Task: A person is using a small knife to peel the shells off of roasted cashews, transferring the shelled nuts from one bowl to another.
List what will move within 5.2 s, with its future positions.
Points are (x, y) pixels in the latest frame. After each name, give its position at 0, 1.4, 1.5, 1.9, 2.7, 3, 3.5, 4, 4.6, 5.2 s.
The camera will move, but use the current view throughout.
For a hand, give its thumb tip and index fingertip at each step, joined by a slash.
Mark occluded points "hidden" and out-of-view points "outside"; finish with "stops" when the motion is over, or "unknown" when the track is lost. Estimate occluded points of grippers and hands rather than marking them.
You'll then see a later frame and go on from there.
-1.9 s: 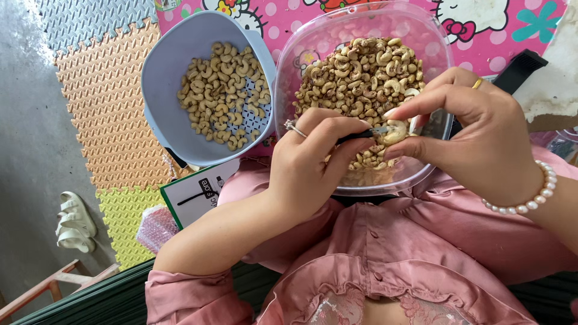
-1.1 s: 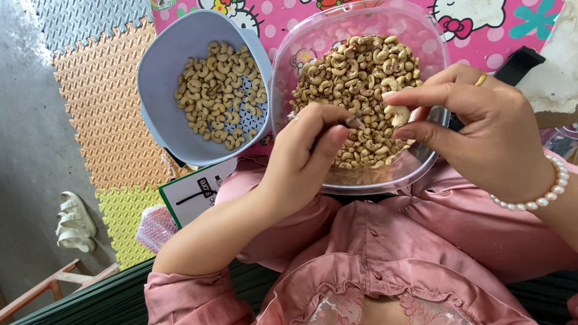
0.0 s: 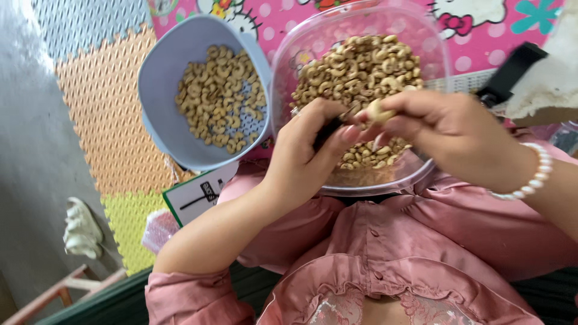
small black-handled knife: (329, 130) (382, 147) (379, 146) (371, 144) (366, 136) (366, 144) (360, 130) (355, 131) (367, 137) (377, 149)
cashew nut: (377, 112) (412, 126) (413, 126) (406, 128) (400, 132) (407, 130) (403, 151) (435, 113) (412, 133) (418, 134)
left hand: (353, 128)/(349, 122) (367, 150)/(395, 117) (365, 149)/(394, 119) (351, 147)/(384, 118) (363, 145)/(382, 109) (368, 151)/(383, 117) (363, 137)/(375, 101) (361, 138)/(368, 98) (373, 143)/(382, 102) (372, 155)/(385, 115)
right hand: (388, 125)/(370, 113) (414, 143)/(420, 132) (410, 145)/(422, 135) (408, 144)/(415, 138) (405, 145)/(409, 142) (412, 144)/(415, 136) (412, 162)/(405, 152) (438, 110)/(457, 107) (421, 134)/(410, 114) (421, 160)/(414, 119)

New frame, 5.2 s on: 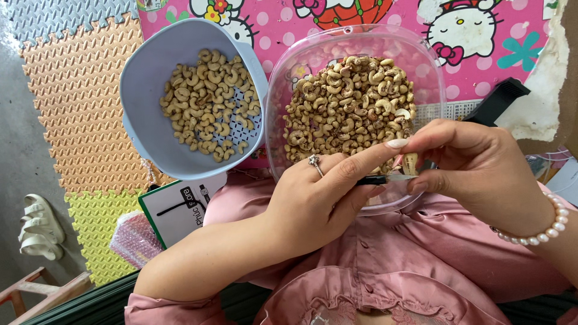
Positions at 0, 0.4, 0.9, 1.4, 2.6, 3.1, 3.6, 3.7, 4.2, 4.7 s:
small black-handled knife: (374, 181) (371, 173) (369, 174) (372, 177) (370, 179) (366, 178) (363, 173) (361, 168) (333, 156) (222, 153)
cashew nut: (410, 163) (407, 161) (405, 158) (405, 162) (406, 170) (402, 167) (399, 164) (396, 171) (389, 159) hidden
left hand: (367, 184)/(385, 148) (370, 176)/(382, 142) (370, 177)/(380, 144) (369, 180)/(385, 147) (368, 183)/(385, 151) (366, 183)/(378, 148) (364, 176)/(377, 140) (360, 172)/(373, 137) (361, 160)/(365, 137) (253, 122)/(251, 124)
right hand: (412, 189)/(407, 148) (408, 183)/(404, 148) (409, 180)/(423, 131) (412, 183)/(442, 160) (406, 189)/(425, 177) (399, 185)/(417, 180) (392, 179)/(405, 177) (398, 183)/(401, 178) (406, 167)/(417, 150) (400, 126)/(416, 103)

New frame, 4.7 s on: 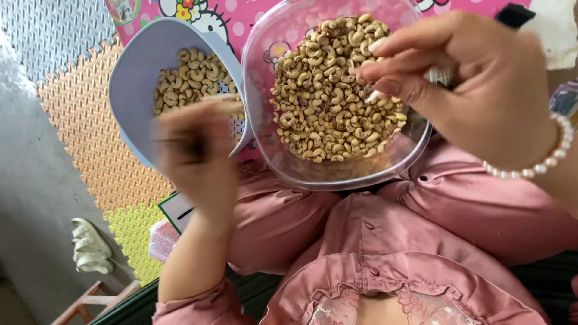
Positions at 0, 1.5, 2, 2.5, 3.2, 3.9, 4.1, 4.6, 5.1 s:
small black-handled knife: (191, 146) (302, 171) (286, 129) (225, 125) (168, 117) (212, 118) (257, 128) (286, 112) (307, 92)
cashew nut: hidden (355, 127) (359, 114) hidden hidden hidden hidden hidden hidden
cashew nut: hidden hidden hidden hidden hidden hidden (336, 114) (353, 98) (351, 86)
left hand: (218, 109)/(214, 111) (301, 181)/(298, 168) (331, 135)/(312, 104) (249, 106)/(257, 102) (184, 104)/(151, 83) (237, 122)/(205, 84) (278, 127)/(261, 89) (309, 110)/(304, 103) (341, 91)/(345, 90)
right hand: (374, 82)/(386, 52) (360, 148)/(354, 120) (370, 108)/(351, 104) (330, 81)/(326, 91) (329, 99)/(322, 94) (303, 119)/(293, 102) (332, 133)/(313, 98) (371, 101)/(363, 89) (365, 110)/(352, 73)

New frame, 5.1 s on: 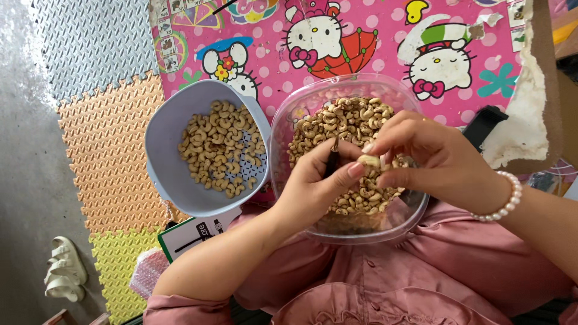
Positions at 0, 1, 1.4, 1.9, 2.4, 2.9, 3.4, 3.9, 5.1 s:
small black-handled knife: (332, 161) (344, 185) (341, 181) (341, 179) (349, 179) (354, 178) (353, 177) (359, 180) (358, 182)
cashew nut: (369, 162) (382, 168) (384, 172) (387, 170) (390, 172) (381, 178) (384, 176) stops
left hand: (361, 165)/(364, 163) (358, 191)/(357, 186) (356, 186)/(353, 179) (357, 184)/(355, 177) (356, 183)/(359, 173) (355, 181)/(355, 171) (352, 182)/(355, 168) (357, 185)/(365, 165) (354, 187)/(363, 170)
right hand: (379, 182)/(371, 152) (380, 189)/(376, 147) (382, 193)/(374, 155) (384, 193)/(374, 157) (387, 191)/(373, 160) (386, 193)/(369, 166) (386, 195)/(370, 166) (388, 194)/(377, 167) (389, 200)/(379, 167)

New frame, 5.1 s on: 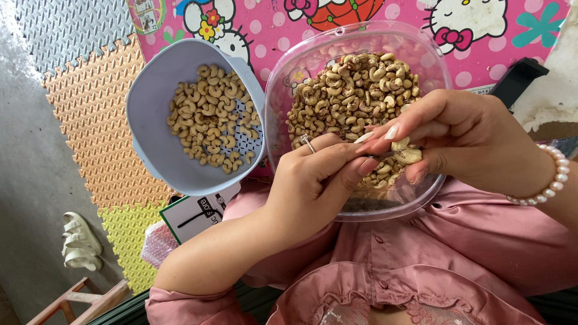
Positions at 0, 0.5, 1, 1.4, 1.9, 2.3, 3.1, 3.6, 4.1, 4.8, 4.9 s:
small black-handled knife: (372, 158) (365, 160) (367, 159) (366, 162) (363, 161) (325, 151) (129, 159) (241, 143) (264, 149) (354, 171) (358, 172)
cashew nut: (406, 152) (408, 151) (408, 149) (407, 149) (410, 145) (389, 148) hidden hidden hidden hidden hidden
cashew nut: hidden hidden hidden hidden hidden hidden hidden hidden (375, 129) (393, 153) (399, 156)
left hand: (368, 164)/(379, 143) (370, 162)/(382, 157) (372, 161)/(384, 156) (373, 164)/(385, 160) (359, 163)/(375, 165) (358, 155)/(359, 156) (159, 132)/(125, 131) (278, 135)/(268, 123) (295, 145)/(289, 134) (355, 178)/(353, 162) (359, 180)/(358, 161)
right hand: (409, 177)/(398, 139) (410, 176)/(405, 139) (407, 173)/(402, 136) (406, 175)/(400, 136) (410, 173)/(406, 129) (376, 167)/(372, 135) (369, 123)/(366, 115) (361, 116)/(361, 113) (392, 121)/(356, 112) (388, 183)/(389, 136) (395, 186)/(396, 138)

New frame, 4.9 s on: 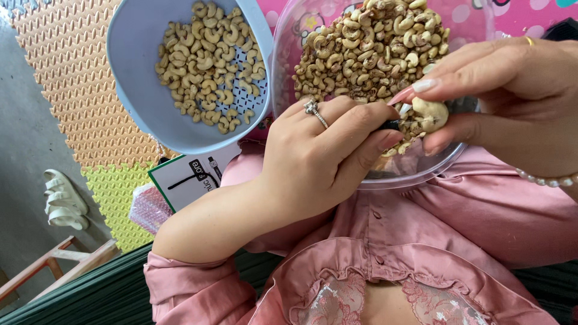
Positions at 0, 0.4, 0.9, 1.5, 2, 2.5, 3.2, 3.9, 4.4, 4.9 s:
small black-handled knife: (390, 125) (405, 126) (407, 130) (405, 132) (404, 127) (409, 133) (426, 137) (407, 122) (403, 128) (392, 103)
cashew nut: (433, 112) (441, 120) (441, 123) (444, 124) (438, 121) (447, 123) (467, 128) (441, 115) (431, 123) (411, 143)
left hand: (392, 133)/(390, 113) (405, 138)/(406, 113) (407, 140)/(404, 123) (402, 142)/(405, 122) (403, 139)/(404, 115) (405, 145)/(413, 120) (416, 151)/(429, 126) (387, 128)/(410, 88) (403, 138)/(412, 95) (371, 103)/(393, 71)
right hand: (421, 147)/(434, 90) (431, 151)/(440, 97) (437, 152)/(436, 106) (442, 157)/(431, 102) (434, 156)/(432, 99) (448, 157)/(440, 101) (472, 158)/(462, 107) (448, 126)/(421, 107) (434, 133)/(413, 119) (418, 146)/(396, 138)

